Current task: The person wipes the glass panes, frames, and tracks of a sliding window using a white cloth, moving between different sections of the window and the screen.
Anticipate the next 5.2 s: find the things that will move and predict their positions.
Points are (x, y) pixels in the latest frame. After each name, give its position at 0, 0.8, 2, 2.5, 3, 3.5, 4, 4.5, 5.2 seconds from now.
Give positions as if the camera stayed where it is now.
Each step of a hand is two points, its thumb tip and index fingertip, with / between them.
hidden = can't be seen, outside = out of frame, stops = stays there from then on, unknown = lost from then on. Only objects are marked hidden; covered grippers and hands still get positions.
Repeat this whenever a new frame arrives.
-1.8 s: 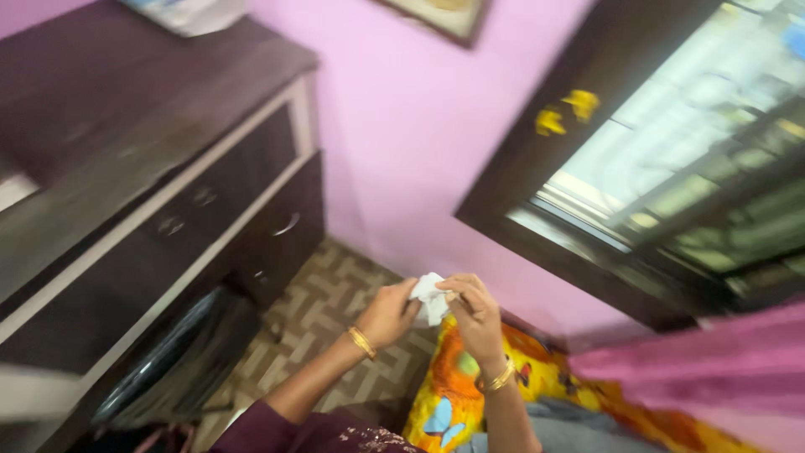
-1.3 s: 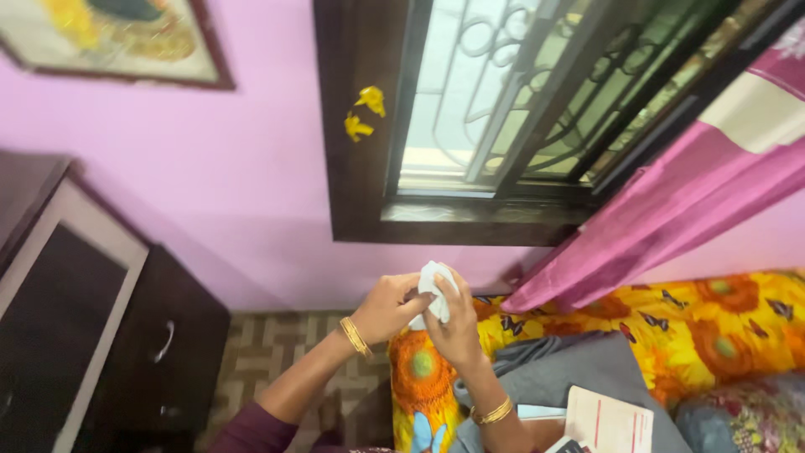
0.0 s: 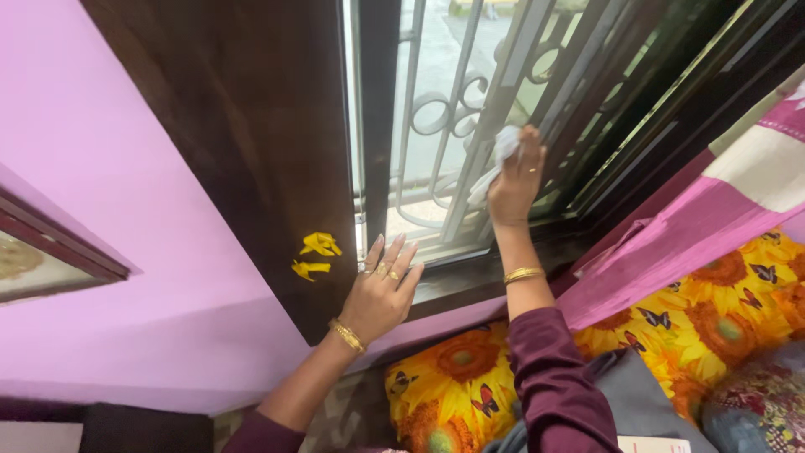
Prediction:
white cloth: (503, 154) (545, 201) (501, 28) (433, 154) (447, 159) (463, 164) (454, 232) (427, 254) (494, 159)
sliding glass window pane: (453, 113) (598, 103) (540, 74) (524, 41) stops
left hand: (411, 283)/(417, 265) (485, 184)/(494, 150) (422, 189)/(429, 169) (411, 207)/(420, 171) (409, 210)/(417, 171) (422, 220)/(422, 183) (429, 251)/(432, 244) (424, 261)/(434, 248) (472, 209)/(475, 179)
right hand: (511, 164)/(516, 135) (549, 204)/(565, 182) (514, 5)/outside (448, 165)/(439, 145) unknown

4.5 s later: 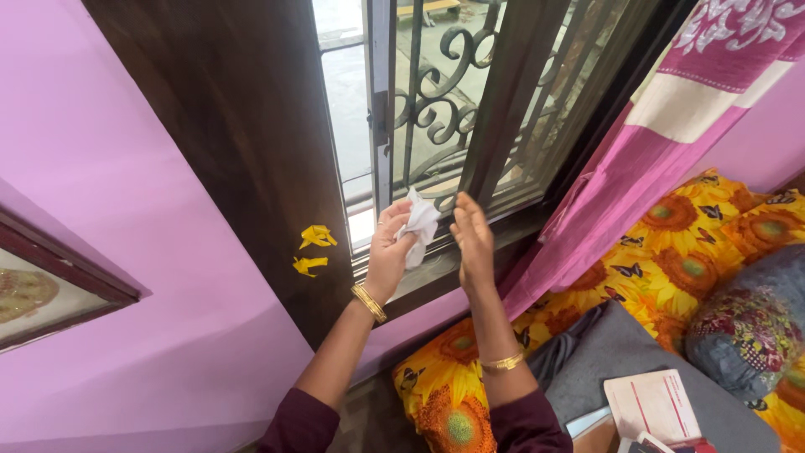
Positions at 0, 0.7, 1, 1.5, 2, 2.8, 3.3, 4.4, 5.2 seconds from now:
white cloth: (419, 225) (462, 129) (448, 103) (426, 65) hidden hidden (436, 154) (415, 141) outside
left hand: (418, 232)/(425, 219) (452, 175)/(449, 147) (422, 114)/(396, 60) (421, 124)/(392, 69) (423, 123)/(394, 67) (412, 132)/(394, 74) (407, 135)/(388, 80) (387, 172)/(384, 143) (382, 176)/(383, 141)
right hand: (458, 215)/(460, 197) (476, 125)/(465, 111) unknown

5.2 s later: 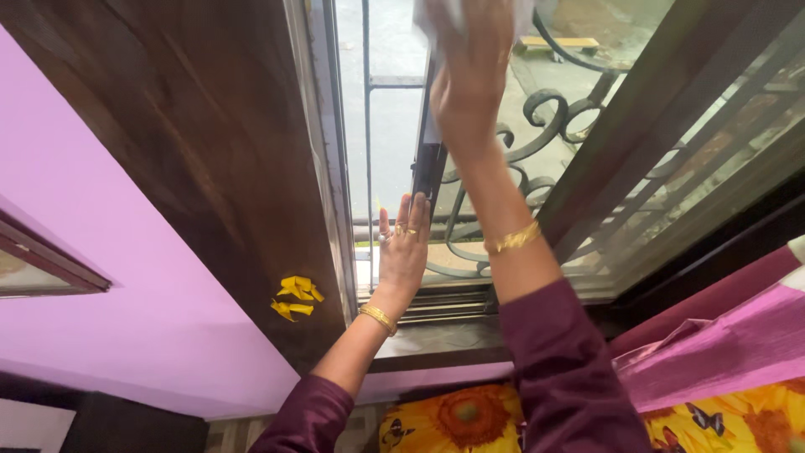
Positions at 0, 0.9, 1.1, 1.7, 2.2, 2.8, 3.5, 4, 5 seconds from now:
white cloth: (468, 18) (508, 70) (516, 80) (492, 169) (499, 162) (497, 140) (479, 179) outside (566, 69)
left hand: (412, 238)/(424, 203) (411, 246)/(424, 212) (415, 248)/(421, 214) outside outside (506, 398)/(521, 377) (413, 216)/(417, 172) stops
right hand: (456, 50)/(437, 21) (537, 28)/outside (503, 113)/(488, 75) (484, 190)/(469, 166) (495, 192)/(474, 164) (499, 163)/(482, 133) (469, 202)/(453, 174) (590, 34)/outside (548, 114)/(533, 74)

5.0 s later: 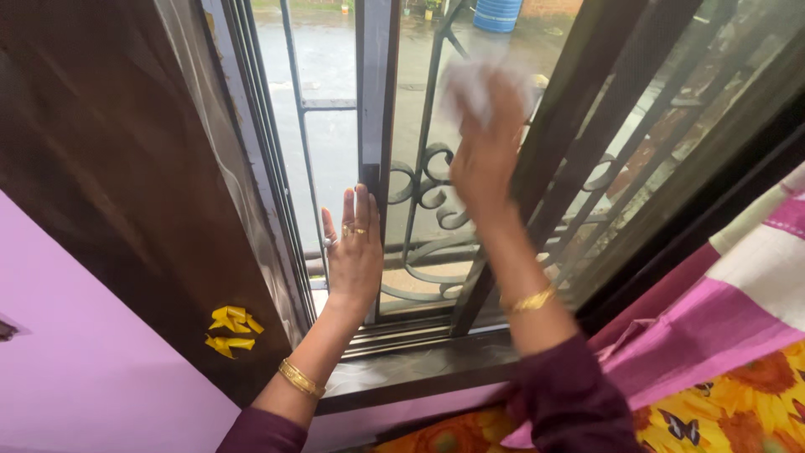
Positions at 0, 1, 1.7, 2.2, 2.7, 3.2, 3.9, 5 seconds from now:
white cloth: (488, 86) (439, 233) (399, 312) (448, 199) (406, 312) (414, 143) (406, 254) hidden
left hand: (367, 239)/(368, 196) (362, 255)/(369, 213) (363, 273)/(366, 238) (389, 341)/(371, 308) stops
right hand: (479, 130)/(458, 93) (440, 256)/(431, 234) (402, 329)/(387, 313) (447, 221)/(435, 200) (410, 322)/(397, 311) (400, 172)/(401, 143) (424, 269)/(398, 260) unknown

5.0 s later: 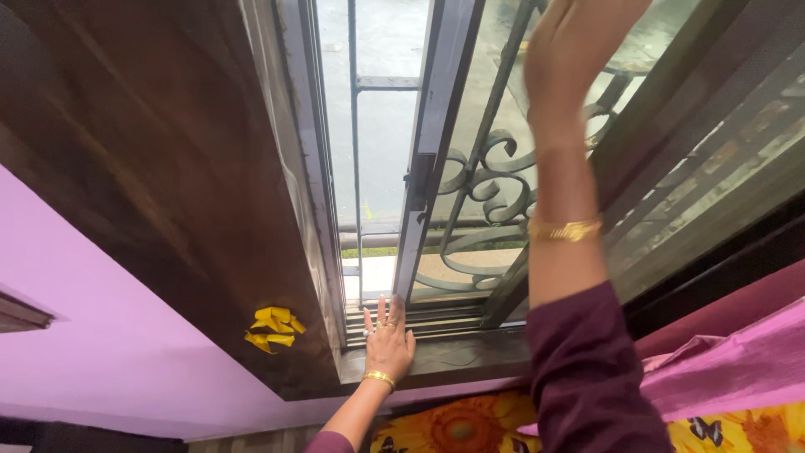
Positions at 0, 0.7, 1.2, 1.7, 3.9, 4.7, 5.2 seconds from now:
white cloth: hidden (526, 119) (701, 98) (535, 285) hidden (559, 316) (542, 317)
dark-framed sliding mesh screen: (679, 170) (679, 170) (679, 170) (757, 216) (548, 206) stops
left hand: (410, 334)/(399, 300) (476, 172)/(464, 117) (494, 142)/(482, 80) (591, 237)/(596, 172) (424, 223)/(421, 193) (422, 260)/(417, 231) (395, 350)/(403, 323)

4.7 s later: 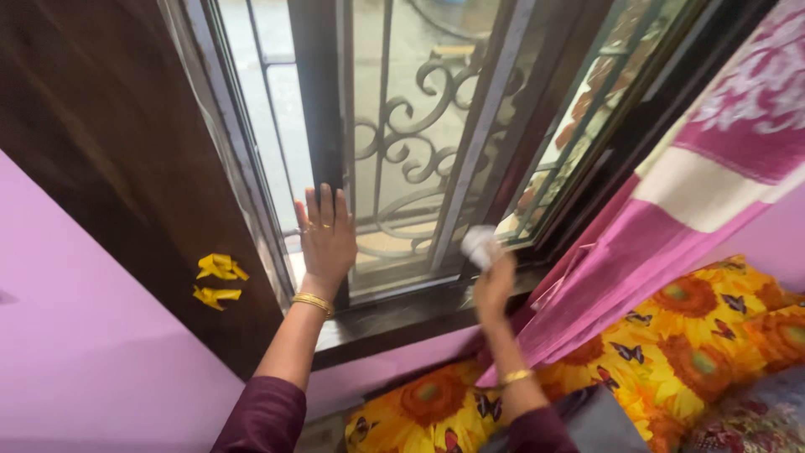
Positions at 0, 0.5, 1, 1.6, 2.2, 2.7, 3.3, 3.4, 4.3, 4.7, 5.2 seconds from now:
white cloth: (481, 245) (474, 256) (493, 236) (352, 302) (409, 273) (471, 255) (379, 252) (426, 195) (335, 173) (345, 293) (350, 200)
left hand: (350, 218)/(337, 190) (354, 315)/(355, 288) (350, 310)/(326, 286) (338, 312)/(324, 283) (335, 319)/(318, 286) (337, 320)/(332, 284) (334, 318)/(328, 284) (335, 318)/(328, 284) (337, 317)/(334, 284) (341, 320)/(337, 293) (339, 320)/(329, 286)
right hand: (491, 268)/(490, 242) (466, 279)/(469, 258) (488, 250)/(499, 231) (354, 316)/(349, 304) (398, 286)/(406, 271) (463, 271)/(473, 261) (377, 261)/(383, 252) (413, 215)/(422, 199) (329, 207)/(314, 185) (348, 307)/(336, 296) (341, 221)/(330, 206)

